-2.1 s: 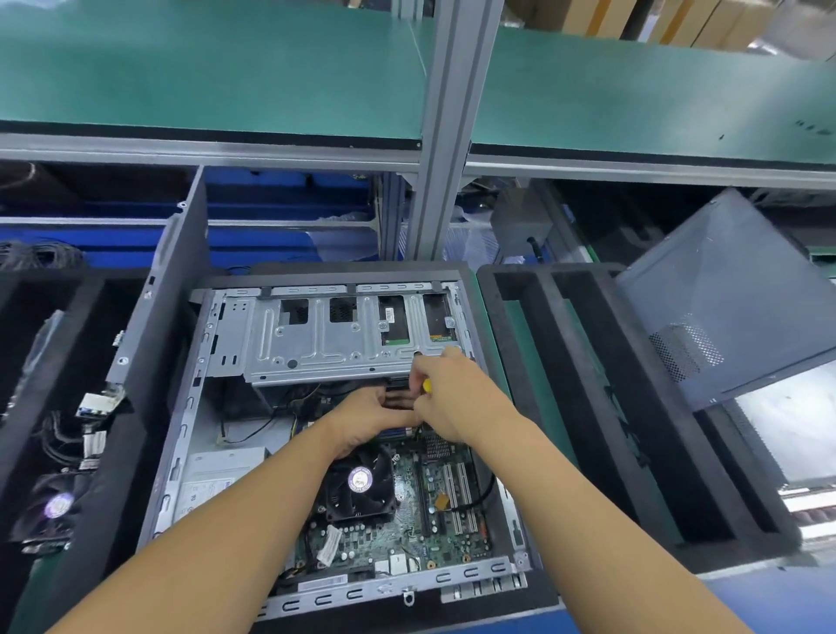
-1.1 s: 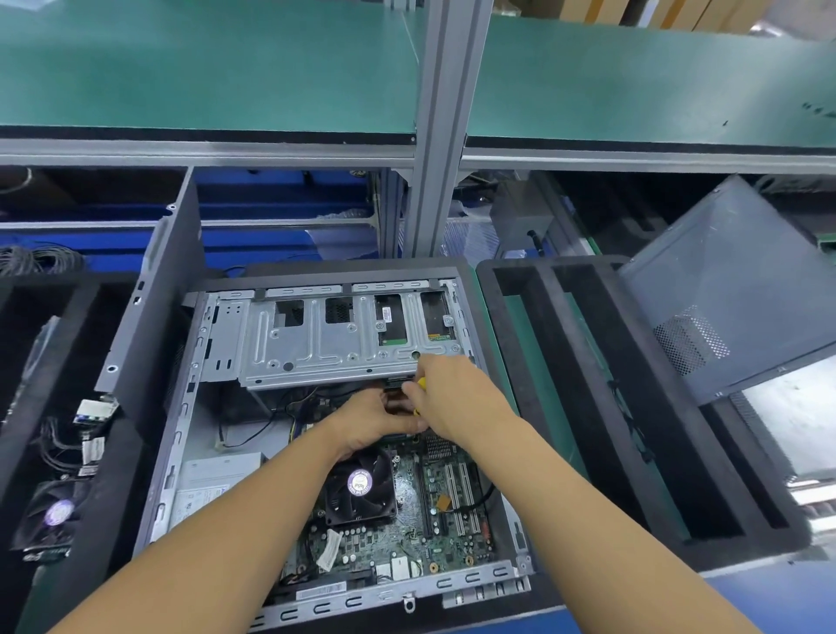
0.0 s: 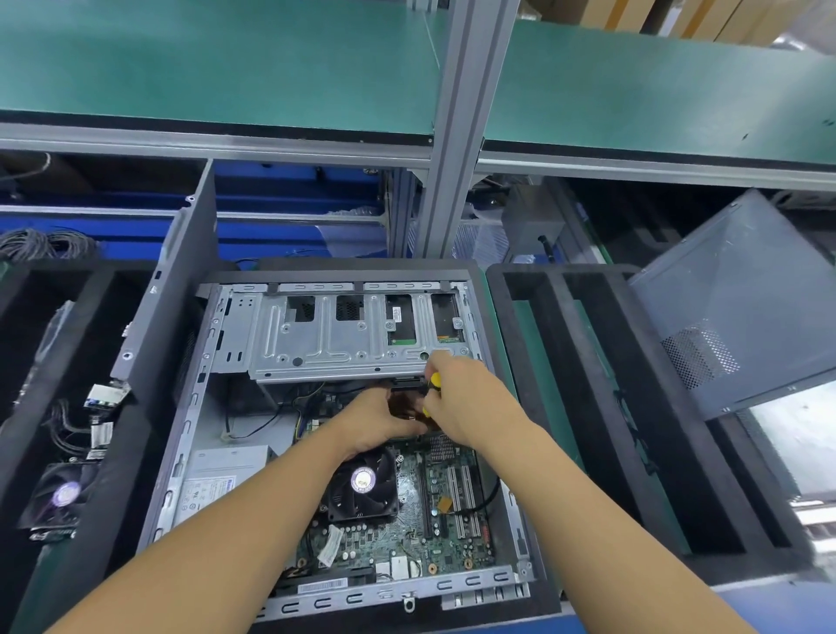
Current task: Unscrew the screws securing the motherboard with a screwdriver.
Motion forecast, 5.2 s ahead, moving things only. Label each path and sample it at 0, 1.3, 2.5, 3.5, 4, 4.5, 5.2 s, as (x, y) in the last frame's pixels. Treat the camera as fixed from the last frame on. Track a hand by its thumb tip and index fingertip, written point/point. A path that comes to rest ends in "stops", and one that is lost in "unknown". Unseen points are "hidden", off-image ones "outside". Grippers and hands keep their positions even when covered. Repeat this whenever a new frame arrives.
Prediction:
yellow and black screwdriver: (434, 384) (508, 354) (705, 421) (466, 386) (468, 394) (462, 408) (464, 409)
left hand: (420, 431)/(422, 425) (464, 407)/(488, 414) (598, 426)/(625, 439) (425, 436)/(437, 408) (450, 431)/(456, 422) (462, 427)/(460, 432) (464, 427)/(466, 433)
right hand: (434, 385)/(430, 375) (539, 310)/(544, 326) (720, 454)/(731, 446) (446, 390)/(462, 384) (446, 401)/(466, 396) (453, 388)/(464, 393) (456, 388)/(464, 393)

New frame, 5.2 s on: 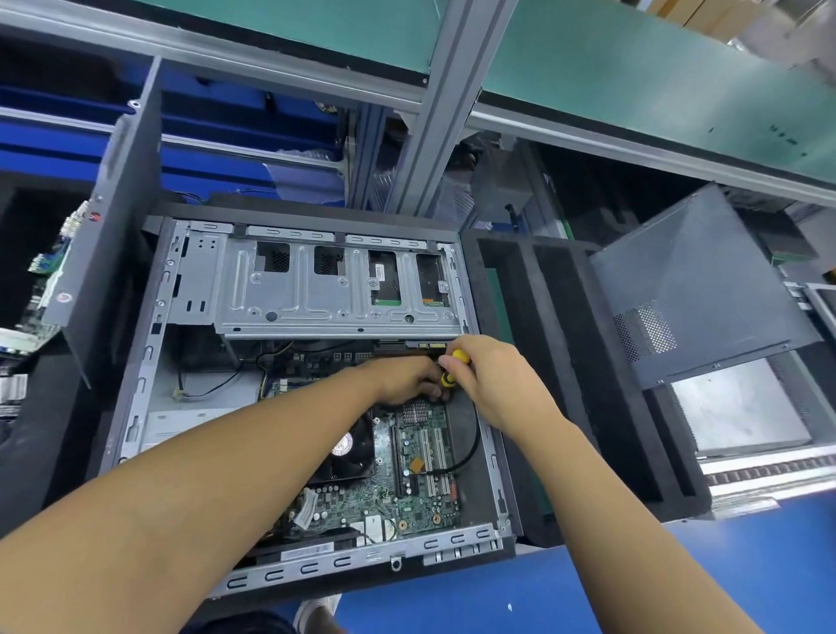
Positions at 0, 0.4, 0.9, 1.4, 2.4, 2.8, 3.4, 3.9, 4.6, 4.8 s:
left hand: (439, 392)/(440, 396) (439, 391)/(439, 399) (438, 391)/(437, 399) (438, 387)/(435, 396) (439, 391)/(438, 395) (427, 393)/(423, 394) (428, 399)/(429, 400) (443, 394)/(445, 404) (446, 389)/(445, 384) (447, 392)/(446, 388)
right hand: (443, 354)/(449, 358) (443, 354)/(450, 360) (443, 353)/(449, 359) (444, 353)/(450, 359) (439, 363)/(454, 361) (443, 367)/(446, 356) (445, 378)/(444, 364) (433, 367)/(447, 354) (438, 359)/(469, 349) (446, 366)/(462, 356)

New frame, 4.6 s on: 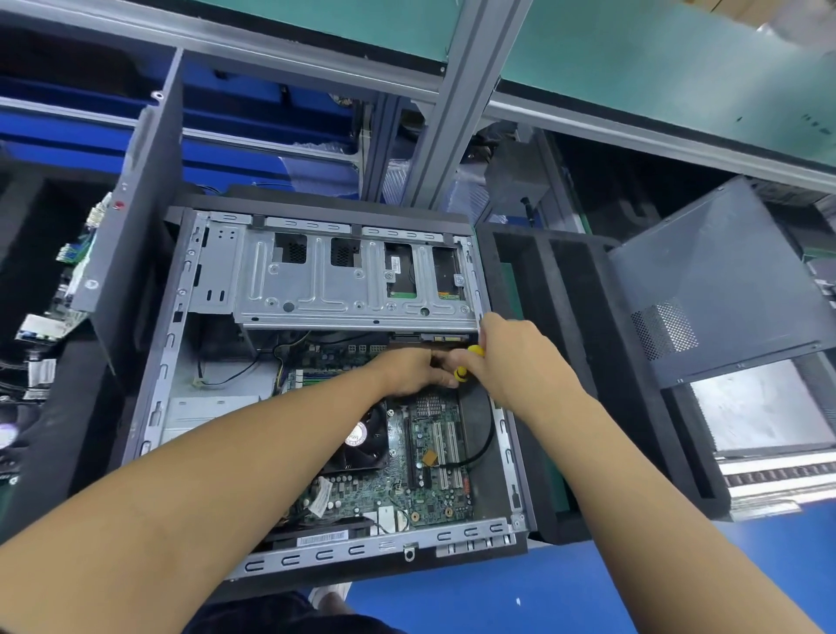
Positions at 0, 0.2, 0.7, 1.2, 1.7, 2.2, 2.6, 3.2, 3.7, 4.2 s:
right hand: (453, 352)/(485, 343) (461, 359)/(477, 349) (458, 341)/(487, 340) (449, 352)/(463, 344) (462, 351)/(462, 343) (467, 350)/(469, 339) (454, 338)/(481, 338) (445, 340)/(476, 339) (446, 348)/(456, 335) (470, 363)/(456, 354)

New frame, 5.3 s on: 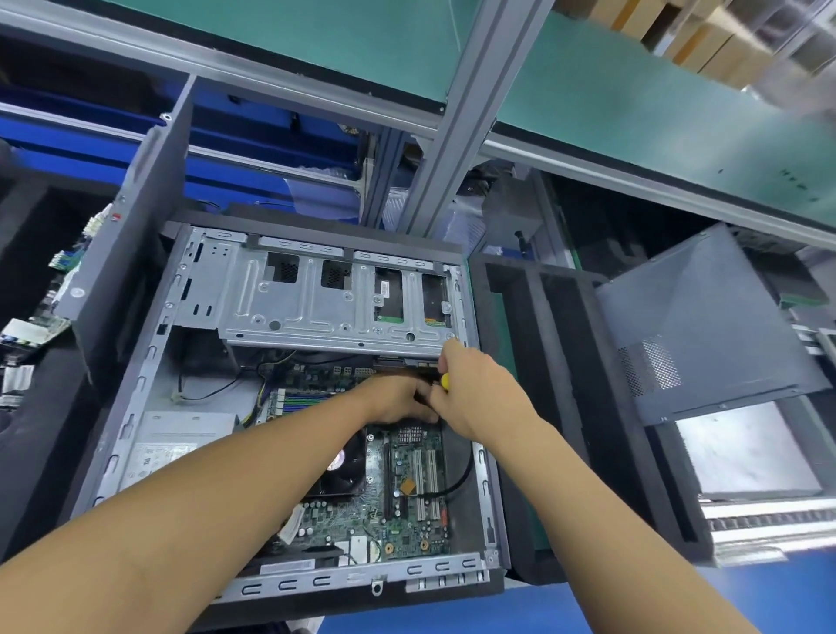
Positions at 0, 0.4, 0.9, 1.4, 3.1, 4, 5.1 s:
yellow and black screwdriver: (443, 384) (443, 381) (445, 380) (453, 387) (691, 460) (453, 359) (293, 394)
left hand: (437, 414)/(441, 415) (440, 420)/(434, 409) (439, 419)/(433, 413) (427, 430)/(429, 404) (574, 472)/(565, 472) (343, 394)/(348, 415) (247, 420)/(268, 423)
right hand: (433, 382)/(446, 367) (434, 371)/(450, 364) (436, 367)/(455, 362) (455, 375)/(457, 365) (707, 446)/(730, 469) (481, 323)/(492, 364) (284, 380)/(302, 381)

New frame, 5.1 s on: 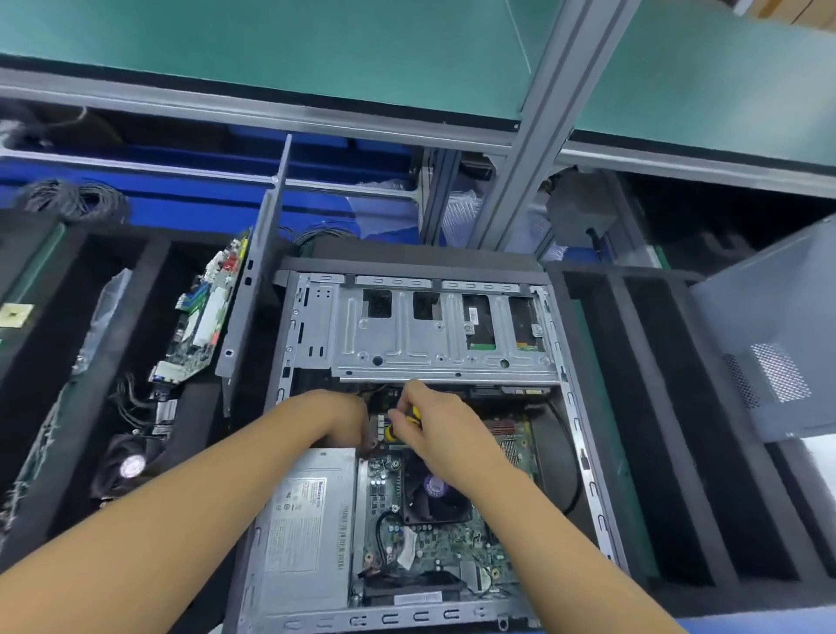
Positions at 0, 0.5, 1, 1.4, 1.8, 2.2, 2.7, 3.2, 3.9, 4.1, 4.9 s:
yellow and black screwdriver: (398, 426) (414, 422) (402, 403) (403, 411) (395, 412) (373, 413) (376, 424) (383, 427) (382, 414) (376, 421) (392, 406)
left hand: (353, 446)/(369, 447) (371, 447)/(386, 447) (366, 466)/(357, 471) (369, 463)/(359, 463) (367, 463)/(368, 473) (364, 461)/(364, 465) (368, 464)/(364, 463) (377, 447)/(370, 440) (381, 445)/(371, 439) (387, 445)/(376, 440) (390, 432)/(396, 417)
right hand: (389, 413)/(406, 414) (408, 401)/(427, 408) (385, 396)/(400, 396) (388, 403)/(401, 402) (383, 405)/(398, 404) (369, 401)/(380, 398) (375, 396)/(388, 391) (373, 395)/(396, 390) (367, 415)/(384, 389) (365, 400)/(394, 385) (394, 410)/(387, 394)

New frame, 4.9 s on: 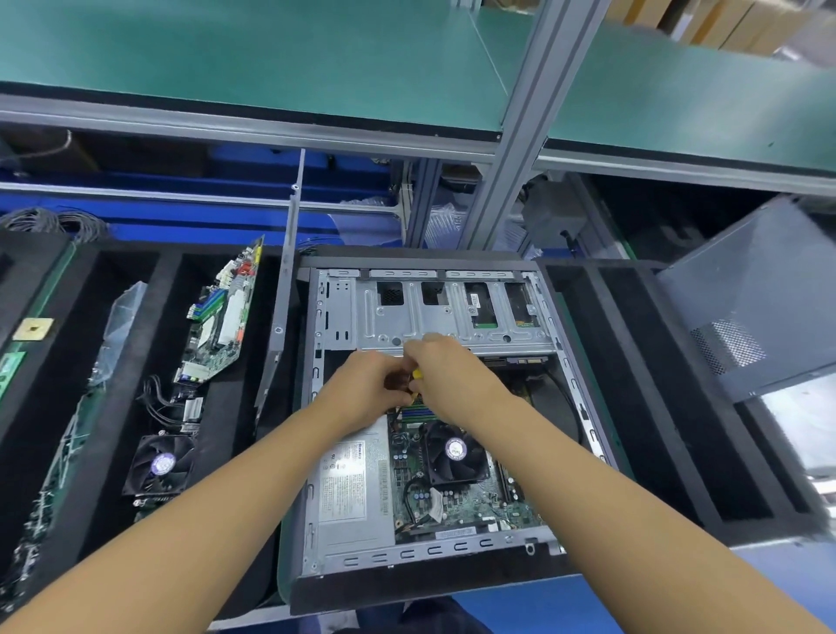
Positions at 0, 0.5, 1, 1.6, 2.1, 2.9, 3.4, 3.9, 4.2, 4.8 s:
right hand: (417, 380)/(410, 366) (409, 377)/(408, 368) (410, 379)/(409, 359) (416, 374)/(410, 363) (406, 372)/(407, 358) (398, 378)/(406, 359) (399, 378)/(406, 357) (407, 375)/(404, 360) (398, 369)/(407, 358) (409, 367)/(402, 357)

